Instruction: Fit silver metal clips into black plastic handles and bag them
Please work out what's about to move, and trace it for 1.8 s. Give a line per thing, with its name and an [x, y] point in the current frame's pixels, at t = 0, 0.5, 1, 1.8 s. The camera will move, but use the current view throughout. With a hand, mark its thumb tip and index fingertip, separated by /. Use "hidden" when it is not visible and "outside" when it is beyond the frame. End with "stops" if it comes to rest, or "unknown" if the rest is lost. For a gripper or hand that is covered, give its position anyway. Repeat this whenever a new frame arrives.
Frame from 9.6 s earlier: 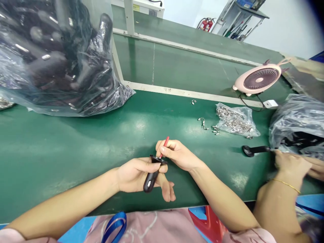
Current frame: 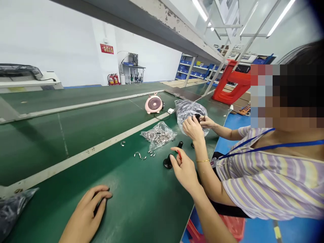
black plastic handle: [168, 162] [135, 197] [113, 221] [106, 236]
small red screwdriver: [179, 155] [138, 183] [140, 151] [105, 224]
left hand: [105, 202]/[109, 198] [118, 218]/[115, 193] [102, 236]/outside [99, 237]/[102, 241]
right hand: [169, 157]/[167, 156] [132, 185]/[128, 193] [137, 158]/[136, 154] [98, 233]/[88, 241]

